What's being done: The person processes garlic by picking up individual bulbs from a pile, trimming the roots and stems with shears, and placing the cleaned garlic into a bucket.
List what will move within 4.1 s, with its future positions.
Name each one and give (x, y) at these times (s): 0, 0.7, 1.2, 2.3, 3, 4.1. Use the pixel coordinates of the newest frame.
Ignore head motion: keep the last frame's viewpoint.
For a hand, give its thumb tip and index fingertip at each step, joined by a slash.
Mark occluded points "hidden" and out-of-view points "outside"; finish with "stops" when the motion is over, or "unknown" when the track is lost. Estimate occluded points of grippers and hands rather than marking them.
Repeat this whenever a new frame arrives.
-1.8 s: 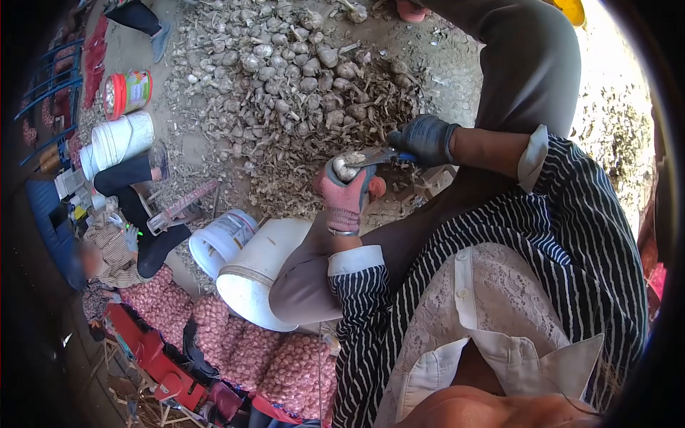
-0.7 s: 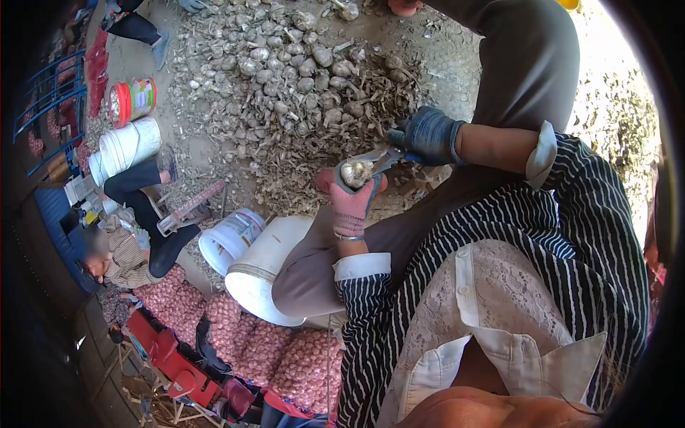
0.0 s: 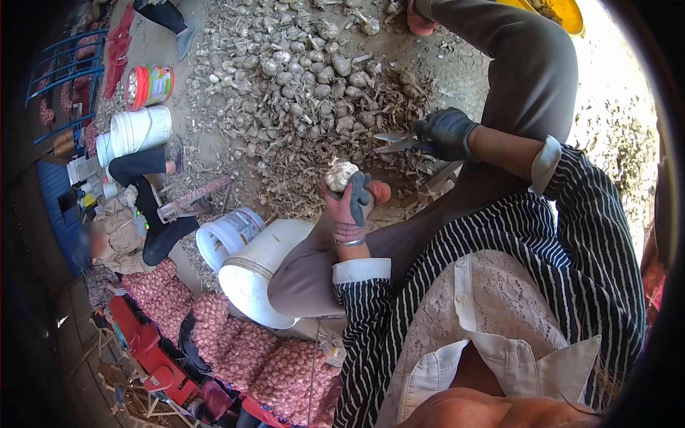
blue-handled shears: (409, 140) (401, 140) (368, 105) (374, 150) (371, 152) (394, 153)
garlic bulb: hidden hidden hidden (330, 156) (337, 162) (403, 183)
left hand: (346, 179)/(344, 172) (349, 191)/(328, 175) (305, 174)/(308, 161) (310, 165)/(334, 148) (349, 170)/(336, 158) (400, 194)/(387, 165)
right hand: (429, 148)/(424, 131) (409, 147)/(414, 142) (374, 119)/(387, 112) (386, 162)/(377, 134) (384, 157)/(370, 129) (413, 152)/(408, 142)

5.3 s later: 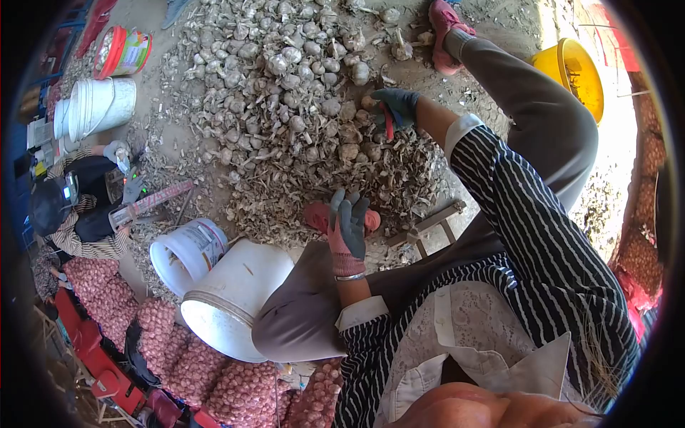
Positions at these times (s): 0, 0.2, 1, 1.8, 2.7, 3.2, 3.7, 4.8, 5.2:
blue-handled shears: (387, 120) (385, 103) (404, 196) (418, 189) (404, 114) (390, 216) (400, 216) (432, 171) (439, 165)
garlic bulb: (369, 103) (369, 102) (345, 188) (345, 194) (289, 228) stops
garlic bulb: hidden hidden hidden hidden hidden (359, 215) (376, 213) (260, 296) hidden
left hand: (341, 206)/(343, 192) (336, 203)/(344, 189) (343, 222)/(355, 204) (369, 238)/(347, 216) (353, 203)/(355, 190) (341, 212)/(371, 208) (372, 215)/(380, 207) (240, 300)/(247, 296) (303, 225)/(282, 230)
right hand: (370, 94)/(372, 106) (383, 115)/(393, 121) (404, 226)/(407, 217) (418, 196)/(425, 190) (406, 123)/(416, 121) (403, 234)/(400, 215) (406, 233)/(399, 208) (426, 190)/(430, 188) (431, 180)/(437, 179)

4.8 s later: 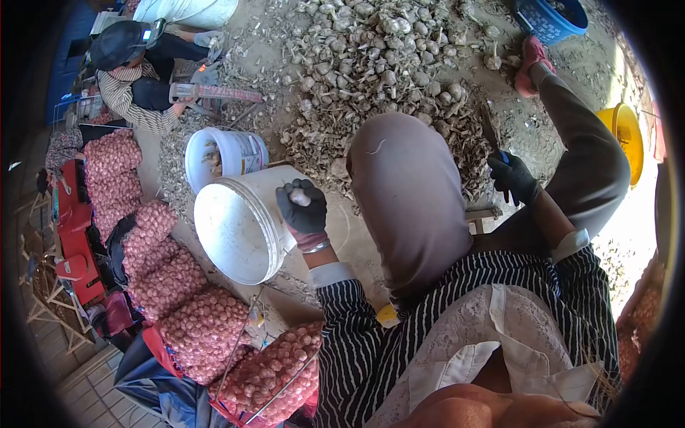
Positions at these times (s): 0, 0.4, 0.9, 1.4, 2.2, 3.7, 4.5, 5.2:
blue-handled shears: (497, 148) (503, 145) (464, 65) (504, 117) (506, 59) (466, 164) (486, 169) (478, 180)
garlic bulb: (339, 168) (342, 171) (377, 148) (393, 148) (209, 249) hidden hidden hidden
garlic bulb: hidden hidden hidden hidden hidden (431, 140) (436, 156) (441, 171)
left hand: (276, 193)/(287, 190) (352, 173)/(329, 172) (292, 218)/(285, 209) (404, 163)/(384, 144) (228, 256)/(212, 253) (433, 141)/(432, 135) (454, 166)/(428, 135) (459, 179)/(440, 156)
right hand: (488, 161)/(490, 163) (494, 153)/(498, 157) (459, 77)/(468, 72) (504, 134)/(510, 125) (509, 71)/(516, 72) (463, 180)/(468, 173) (500, 183)/(505, 142) (490, 186)/(489, 163)

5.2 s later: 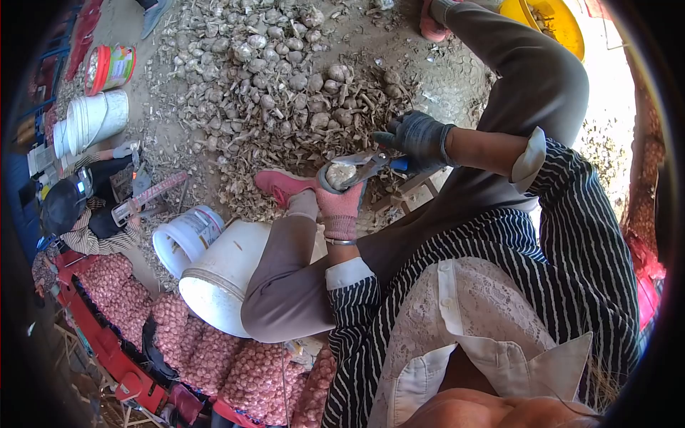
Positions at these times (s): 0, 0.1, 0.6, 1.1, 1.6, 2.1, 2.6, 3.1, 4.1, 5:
blue-handled shears: (381, 162) (380, 164) (379, 166) (390, 133) (412, 87) outside (335, 12) (316, 81) (288, 219) (328, 181)
garlic bulb: (340, 174) (342, 177) (341, 177) (311, 191) hidden hidden hidden hidden hidden hidden
garlic bulb: hidden hidden hidden hidden hidden hidden (307, 16) (282, 96) (241, 269) (300, 188)
left hand: (362, 172)/(334, 160) (364, 172)/(338, 161) (363, 177)/(336, 163) (328, 199)/(309, 170) (218, 317)/(200, 326) (216, 273)/(209, 260) (267, 142)/(267, 136) (267, 98)/(290, 88) (220, 276)/(248, 259) (318, 188)/(281, 186)
right hand: (397, 161)/(385, 139) (396, 163)/(384, 143) (398, 168)/(387, 150) (410, 141)/(412, 129) (430, 106)/(436, 97) (381, 6)/outside (344, 15)/(351, 6) (335, 91)/(328, 78) (328, 228)/(305, 198) (347, 190)/(338, 163)

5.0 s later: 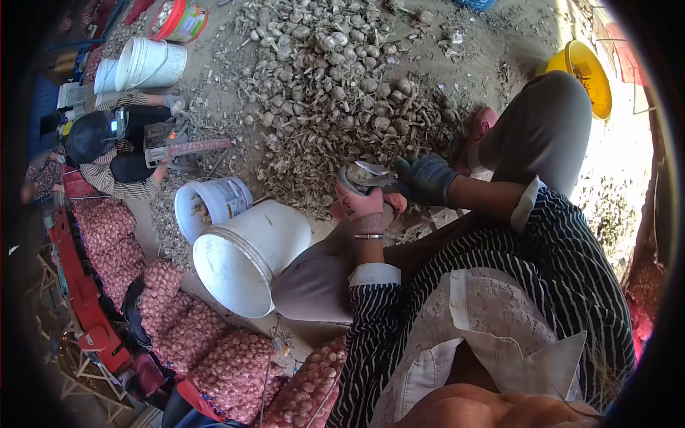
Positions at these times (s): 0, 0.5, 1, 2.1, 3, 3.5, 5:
blue-handled shears: (390, 175) (394, 198) (426, 181) (411, 183) (406, 154) (400, 156) (431, 134)
garlic bulb: (360, 177) (360, 197) (397, 175) (373, 193) hidden hidden hidden
left hand: (376, 181)/(341, 171) (378, 196)/(353, 185) (413, 181)/(391, 164) (386, 205)/(374, 187) (331, 199)/(323, 194) (329, 160)/(323, 149) (335, 92)/(330, 94)
right hand: (405, 188)/(403, 161) (404, 206)/(406, 181) (440, 191)/(436, 173) (427, 189)/(420, 171) (410, 171)/(411, 161) (409, 175)/(409, 162) (424, 149)/(427, 151)

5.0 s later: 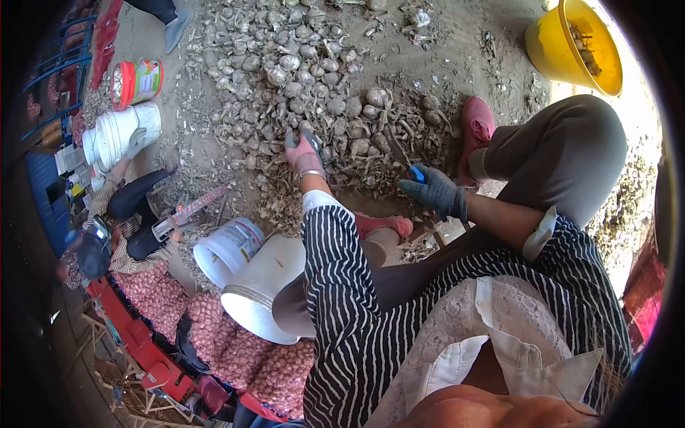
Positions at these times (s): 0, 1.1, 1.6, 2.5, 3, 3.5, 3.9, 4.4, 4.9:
blue-handled shears: (408, 164) (407, 196) (400, 203) (407, 158) (403, 154) (394, 189) (395, 212) (404, 204) (426, 184)
garlic bulb: hidden (365, 195) (353, 212) hidden hidden hidden hidden hidden hidden
garlic bulb: hidden hidden hidden hidden hidden (329, 196) (356, 212) (372, 204) (387, 210)
left hand: (302, 127)/(299, 128) (374, 198)/(356, 183) (342, 212)/(360, 203) (291, 245)/(273, 236) (365, 160)/(343, 146) (330, 203)/(333, 196) (362, 218)/(350, 204) (392, 210)/(367, 195) (393, 216)/(382, 199)
right hand: (401, 187)/(407, 182) (425, 199)/(420, 176) (415, 218)/(414, 197) (397, 172)/(399, 185) (396, 181)/(403, 177) (405, 209)/(406, 183) (412, 219)/(400, 184) (421, 211)/(416, 188) (430, 191)/(433, 184)

